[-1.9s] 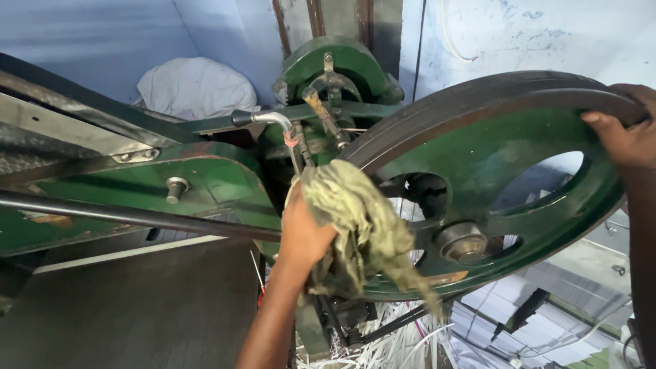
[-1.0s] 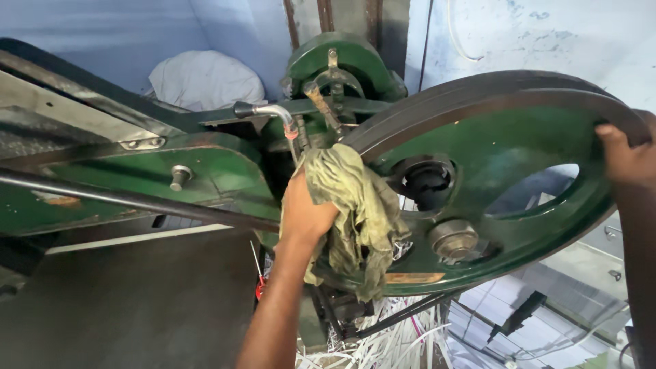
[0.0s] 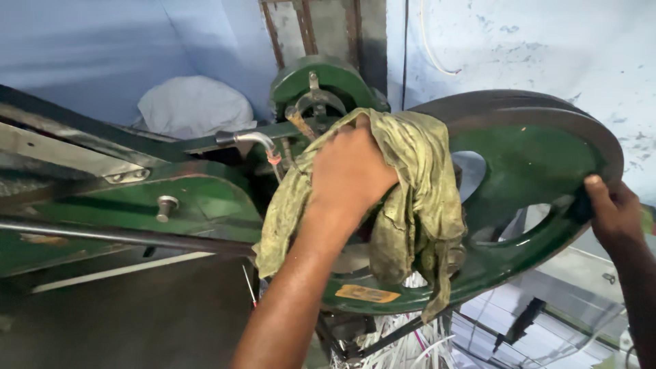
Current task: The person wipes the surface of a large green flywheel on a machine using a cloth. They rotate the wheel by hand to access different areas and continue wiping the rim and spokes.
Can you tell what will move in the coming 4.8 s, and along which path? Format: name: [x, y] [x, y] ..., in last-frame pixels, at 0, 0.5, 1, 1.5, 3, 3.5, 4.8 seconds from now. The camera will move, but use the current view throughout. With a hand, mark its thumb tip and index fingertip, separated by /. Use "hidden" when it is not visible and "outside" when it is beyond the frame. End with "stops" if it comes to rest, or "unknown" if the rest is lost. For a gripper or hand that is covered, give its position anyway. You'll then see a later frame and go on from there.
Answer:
olive green cloth: [405, 190] [408, 189] [433, 187] [415, 141] [400, 196] [349, 221] [396, 197]
large green flywheel: [472, 205] [474, 205] [489, 209] [521, 229] [479, 211] [462, 213] [462, 210]
left hand: [409, 147]/[364, 124] [412, 153]/[363, 123] [423, 130]/[408, 104] [508, 108]/[505, 100] [372, 186]/[347, 147] [341, 208]/[317, 176] [380, 167]/[360, 131]
right hand: [592, 180]/[584, 188] [531, 130]/[560, 99] [483, 94]/[466, 88] [526, 60]/[509, 61] [486, 135]/[516, 87] [484, 132]/[518, 88] [548, 128]/[581, 108]

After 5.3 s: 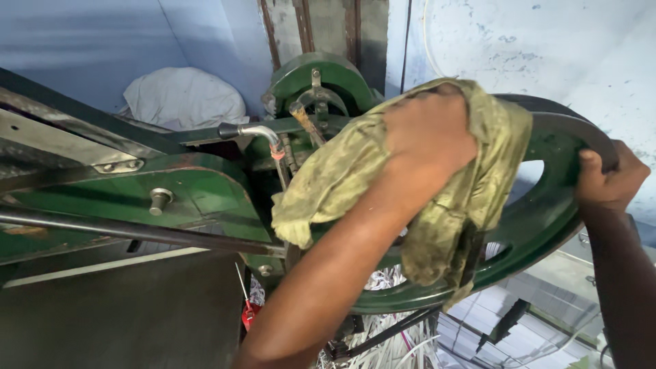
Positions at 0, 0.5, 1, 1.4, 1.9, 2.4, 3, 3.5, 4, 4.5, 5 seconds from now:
olive green cloth: [461, 184] [396, 142] [444, 180] [400, 199] [359, 218] [337, 246] [332, 273] [333, 272] [333, 266] [335, 248] [365, 215]
large green flywheel: [502, 225] [443, 213] [508, 214] [470, 195] [459, 197] [451, 205] [450, 208] [450, 209] [450, 208] [465, 211] [471, 217]
left hand: [451, 126]/[441, 103] [491, 127]/[469, 91] [429, 148]/[405, 112] [378, 181]/[356, 146] [341, 206]/[309, 167] [321, 221]/[310, 202] [315, 249]/[310, 236] [313, 241]/[310, 234] [312, 228]/[311, 229] [327, 214]/[316, 205] [362, 184]/[336, 161]
right hand: [583, 161]/[591, 161] [588, 177]/[585, 185] [592, 176]/[583, 186] [596, 178]/[587, 182] [592, 162]/[589, 163] [493, 137]/[515, 85] [411, 163]/[420, 103] [413, 152]/[434, 100] [432, 141]/[458, 93] [479, 132]/[511, 88] [544, 131]/[573, 112]

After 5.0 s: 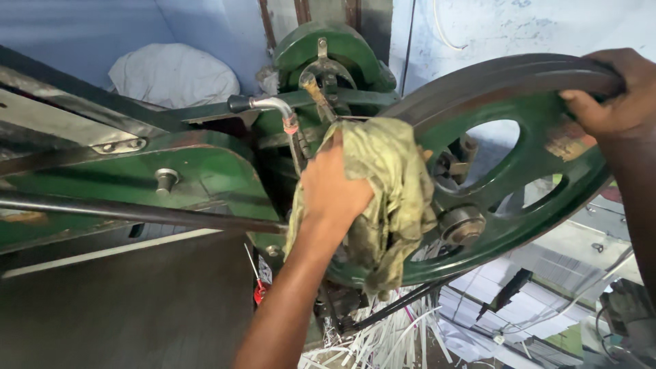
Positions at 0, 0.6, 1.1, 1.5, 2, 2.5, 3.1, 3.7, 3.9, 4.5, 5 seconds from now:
olive green cloth: [381, 190] [463, 160] [484, 101] [490, 94] [499, 144] [429, 164] [349, 222] [346, 230] [346, 227] [346, 227] [355, 216]
large green flywheel: [482, 190] [510, 184] [456, 248] [478, 236] [438, 199] [491, 186] [458, 184] [457, 180] [458, 180] [462, 181] [464, 186]
left hand: [378, 157]/[350, 134] [453, 104]/[439, 72] [576, 82]/[573, 63] [578, 85]/[581, 84] [475, 86]/[472, 74] [403, 153]/[380, 119] [334, 201]/[318, 179] [335, 203]/[318, 183] [333, 201]/[315, 181] [336, 200]/[319, 180] [346, 177]/[334, 162]
right hand: [561, 99]/[590, 79] [598, 115]/[611, 113] [603, 119]/[607, 125] [606, 117]/[611, 133] [598, 120]/[608, 127] [602, 126]/[611, 124] [603, 122]/[612, 122] [603, 111]/[610, 100] [563, 105]/[599, 69] [444, 124]/[457, 68] [427, 123]/[448, 71]

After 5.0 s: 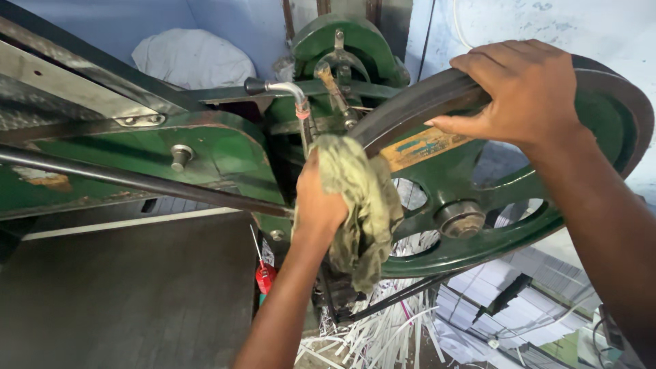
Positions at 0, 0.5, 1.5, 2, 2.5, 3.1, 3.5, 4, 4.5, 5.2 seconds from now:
olive green cloth: [359, 203] [389, 178] [427, 160] [466, 156] [491, 148] [455, 144] [422, 159] [382, 174] [352, 208] [340, 216]
large green flywheel: [466, 179] [466, 175] [475, 176] [495, 197] [443, 191] [498, 197] [474, 174] [473, 170] stops
left hand: [352, 165]/[342, 150] [382, 135]/[364, 112] [432, 97]/[416, 85] [490, 77]/[465, 59] [495, 76]/[481, 54] [430, 103]/[429, 73] [395, 134]/[393, 90] [361, 156]/[344, 121] [337, 176]/[318, 159] [324, 182]/[315, 171]
right hand: [435, 116]/[459, 65] [437, 116]/[463, 64] [494, 97]/[534, 53] [539, 97]/[578, 68] [557, 99]/[588, 77] [548, 95]/[582, 75] [551, 94]/[580, 74] [551, 94]/[578, 74] [551, 92]/[577, 73] [550, 93]/[581, 77]

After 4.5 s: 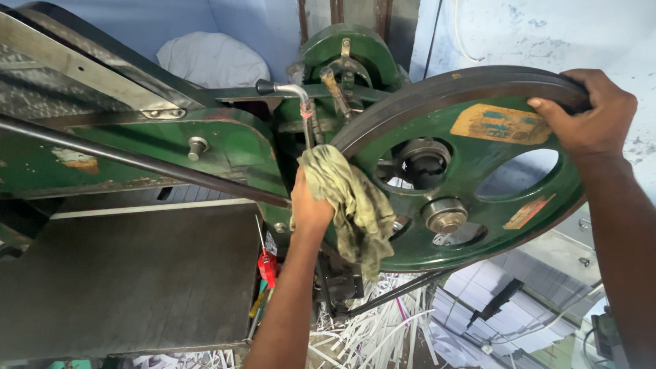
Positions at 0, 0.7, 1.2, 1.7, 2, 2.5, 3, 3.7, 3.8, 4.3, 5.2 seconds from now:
olive green cloth: [348, 203] [338, 210] [353, 191] [390, 168] [407, 164] [414, 161] [429, 158] [473, 153] [486, 153] [534, 155] [509, 136]
large green flywheel: [463, 172] [463, 172] [461, 172] [462, 172] [462, 172] [464, 174] [470, 173] [485, 183] [443, 183] [438, 163] [443, 183]
left hand: [336, 172]/[319, 156] [324, 178]/[317, 168] [350, 152]/[339, 139] [386, 124]/[370, 105] [408, 108]/[392, 88] [419, 103]/[406, 89] [445, 102]/[420, 84] [504, 93]/[475, 78] [512, 94]/[487, 76] [543, 100]/[532, 79] [496, 84]/[497, 72]
right hand: [537, 104]/[561, 87] [537, 104]/[566, 90] [538, 106]/[567, 92] [536, 108]/[565, 89] [512, 111]/[551, 74] [462, 109]/[479, 63] [479, 110]/[500, 62] [525, 102]/[543, 70] [534, 100]/[551, 79] [565, 111]/[578, 105] [564, 126]/[582, 118]

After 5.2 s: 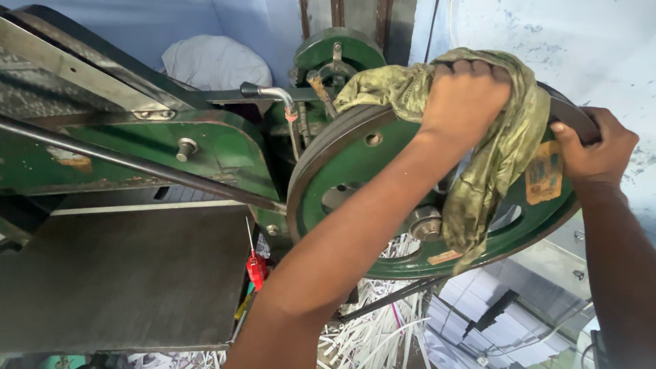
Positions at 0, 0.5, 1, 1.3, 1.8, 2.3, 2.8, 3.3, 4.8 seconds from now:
olive green cloth: [497, 144] [445, 145] [380, 174] [365, 199] [347, 228] [313, 222] [395, 224] [390, 207] [384, 210]
large green flywheel: [436, 190] [420, 181] [427, 172] [424, 177] [424, 177] [424, 177] [423, 175] [424, 177] [419, 174]
left hand: [484, 90]/[485, 78] [420, 119]/[415, 85] [349, 154]/[349, 130] [381, 205]/[356, 160] [360, 215]/[324, 172] [341, 218]/[321, 183] [378, 199]/[369, 179] [384, 181]/[376, 162] [369, 165]/[368, 154]
right hand: [559, 134]/[578, 125] [560, 132]/[576, 127] [558, 128]/[577, 125] [554, 127]/[576, 123] [552, 128]/[575, 123] [554, 131]/[572, 124] [552, 132]/[569, 124] [554, 133]/[567, 124] [551, 123]/[560, 117]

